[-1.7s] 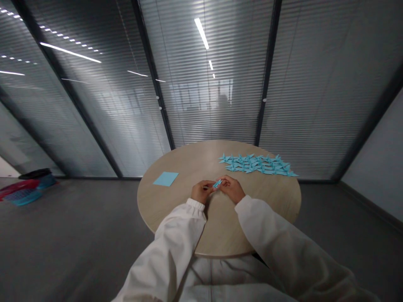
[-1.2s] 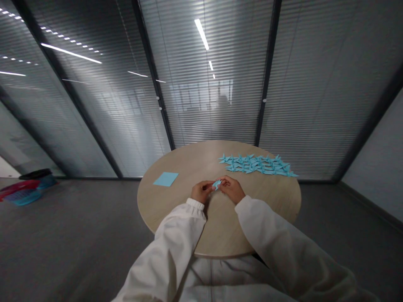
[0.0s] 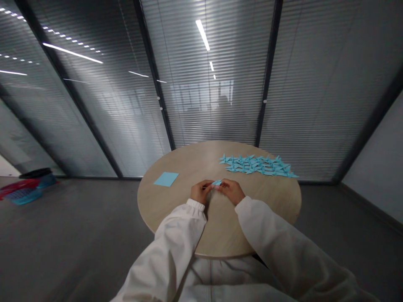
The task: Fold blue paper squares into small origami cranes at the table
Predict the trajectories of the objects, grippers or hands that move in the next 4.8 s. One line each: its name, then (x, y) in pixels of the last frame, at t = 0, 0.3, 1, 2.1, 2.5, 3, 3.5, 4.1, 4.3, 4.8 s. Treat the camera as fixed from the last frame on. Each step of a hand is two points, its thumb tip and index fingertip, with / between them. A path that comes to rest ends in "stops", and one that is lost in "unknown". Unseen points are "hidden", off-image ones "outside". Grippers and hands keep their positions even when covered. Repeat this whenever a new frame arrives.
right hand: (216, 187)/(217, 188) (216, 187)/(217, 189) (220, 184)/(220, 184) (222, 183)/(221, 180) (221, 183)/(222, 177) (218, 186)/(218, 187) (218, 186)/(219, 186) (218, 185)/(219, 188) (220, 183)/(221, 189) (219, 182)/(217, 185)

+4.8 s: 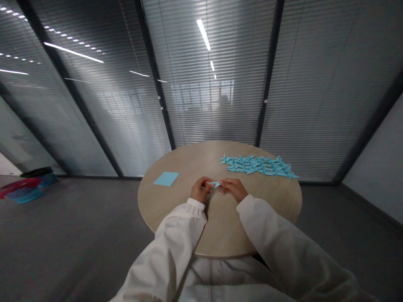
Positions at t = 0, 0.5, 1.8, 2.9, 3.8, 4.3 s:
left hand: (215, 185)/(212, 182) (214, 184)/(209, 181) (217, 184)/(220, 188) (214, 181)/(212, 179) (215, 184)/(214, 187) (215, 184)/(214, 186)
right hand: (219, 182)/(217, 184) (221, 183)/(219, 183) (220, 183)/(220, 185) (220, 183)/(223, 184) (216, 190)/(220, 183) (218, 189)/(221, 183)

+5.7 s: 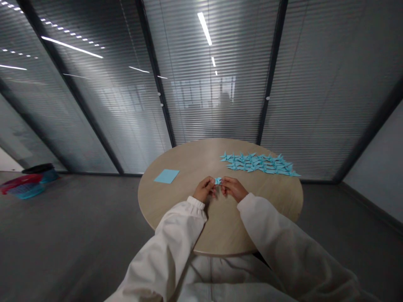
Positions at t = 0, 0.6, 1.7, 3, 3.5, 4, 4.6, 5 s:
left hand: (217, 181)/(215, 185) (216, 180)/(215, 184) (213, 180)/(212, 182) (214, 178)/(214, 182) (216, 182)/(214, 184) (212, 180)/(211, 184) (211, 181)/(210, 184) (211, 176)/(217, 174)
right hand: (220, 182)/(222, 185) (221, 181)/(223, 184) (225, 178)/(227, 183) (222, 178)/(224, 184) (220, 181)/(221, 184) (225, 178)/(227, 183) (228, 175)/(229, 181) (223, 178)/(225, 182)

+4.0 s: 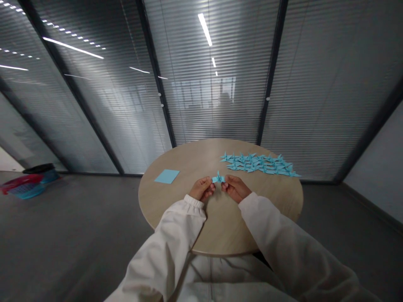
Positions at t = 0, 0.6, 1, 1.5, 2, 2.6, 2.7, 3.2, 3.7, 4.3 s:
blue origami paper crane: (219, 179) (219, 178) (219, 182) (216, 187) stops
left hand: (212, 180)/(211, 184) (211, 180)/(209, 184) (211, 175)/(217, 174) (217, 182)/(217, 183) (218, 184)/(218, 185) stops
right hand: (225, 177)/(226, 183) (228, 175)/(229, 181) (223, 178)/(225, 182) (219, 183)/(217, 179) (219, 185)/(216, 182) (219, 187)/(217, 183) (219, 187)/(218, 183) (221, 185)/(220, 184) stops

